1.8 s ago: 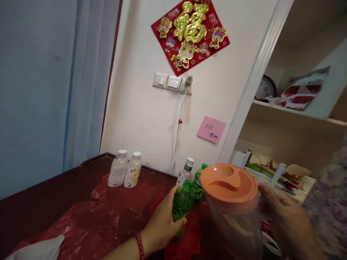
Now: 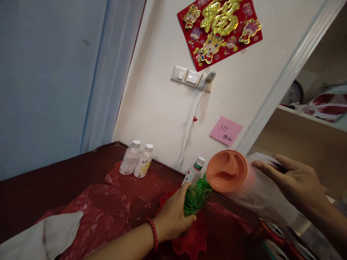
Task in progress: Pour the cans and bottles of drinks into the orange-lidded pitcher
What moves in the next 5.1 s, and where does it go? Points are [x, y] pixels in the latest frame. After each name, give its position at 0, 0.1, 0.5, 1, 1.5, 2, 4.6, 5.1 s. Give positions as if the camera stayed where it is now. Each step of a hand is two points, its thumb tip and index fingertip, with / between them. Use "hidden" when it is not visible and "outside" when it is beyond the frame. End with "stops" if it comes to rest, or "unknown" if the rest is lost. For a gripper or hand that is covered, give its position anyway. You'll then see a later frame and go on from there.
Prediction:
right hand: [254, 162]/[273, 175] [253, 161]/[274, 175] [254, 162]/[276, 176] [253, 160]/[278, 175] [255, 161]/[276, 174] [255, 159]/[277, 173] [255, 157]/[275, 168] [255, 157]/[276, 168]

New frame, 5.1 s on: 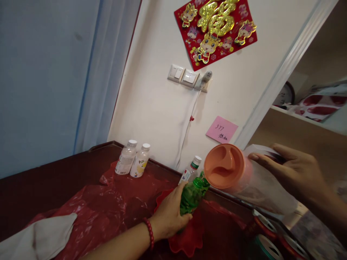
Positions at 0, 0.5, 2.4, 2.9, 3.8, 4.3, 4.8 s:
clear pitcher with orange lid: [249, 180] [250, 180] [250, 180] [249, 179] [249, 179] [250, 179] [246, 187]
right hand: [250, 155]/[269, 165] [249, 154]/[268, 165] [249, 155]/[271, 167] [249, 155]/[265, 164] [248, 154]/[264, 164] [248, 155]/[265, 165] [249, 162]/[265, 174]

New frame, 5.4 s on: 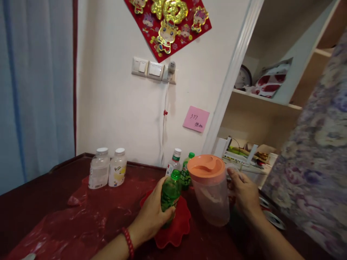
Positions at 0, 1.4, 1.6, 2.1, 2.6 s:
green bottle cap: hidden [185, 255] [185, 176] [177, 176] [176, 176]
right hand: [229, 168]/[230, 182] outside/[182, 254] [191, 180]/[184, 174] [177, 174]/[170, 172] [179, 178]/[172, 173]

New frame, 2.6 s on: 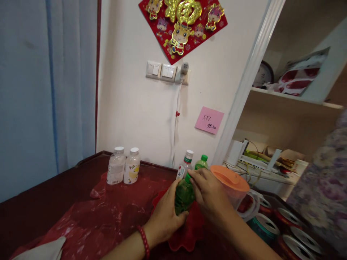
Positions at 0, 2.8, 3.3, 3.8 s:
green plastic bottle: [184, 198] [171, 166] stops
green bottle cap: [188, 178] [175, 148] stops
clear bottle with yellow-and-white label: [132, 167] [132, 167] [135, 169] [174, 198]
white bottle cap: [134, 151] hidden hidden [176, 174]
left hand: [185, 214]/[184, 180] [154, 155]/[152, 146] [144, 163]/[150, 160] [187, 181]/[187, 171]

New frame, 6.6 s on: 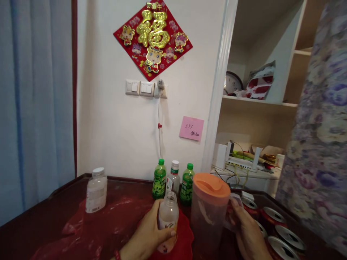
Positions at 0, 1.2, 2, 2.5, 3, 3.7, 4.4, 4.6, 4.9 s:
clear pitcher with orange lid: [209, 212] [209, 189] [208, 187] [207, 186] [206, 186] [205, 185] stops
left hand: [175, 232]/[171, 207] [173, 239]/[171, 209] stops
right hand: [232, 202]/[226, 206] [207, 164]/[218, 169] unknown

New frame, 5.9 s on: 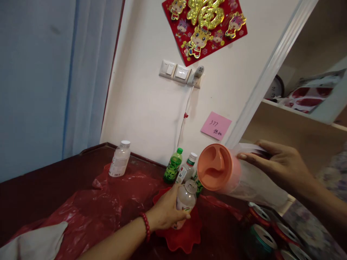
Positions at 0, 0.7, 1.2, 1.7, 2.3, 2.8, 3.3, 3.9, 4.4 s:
clear pitcher with orange lid: [242, 177] [242, 177] [242, 177] [233, 190] [226, 198] [231, 198] stops
left hand: [187, 218]/[187, 193] [188, 218]/[187, 193] [187, 217]/[187, 193] [188, 216]/[187, 192] [190, 213]/[188, 190] [192, 210]/[188, 189] [193, 210]/[189, 189] [189, 213]/[189, 189] [188, 213]/[188, 190]

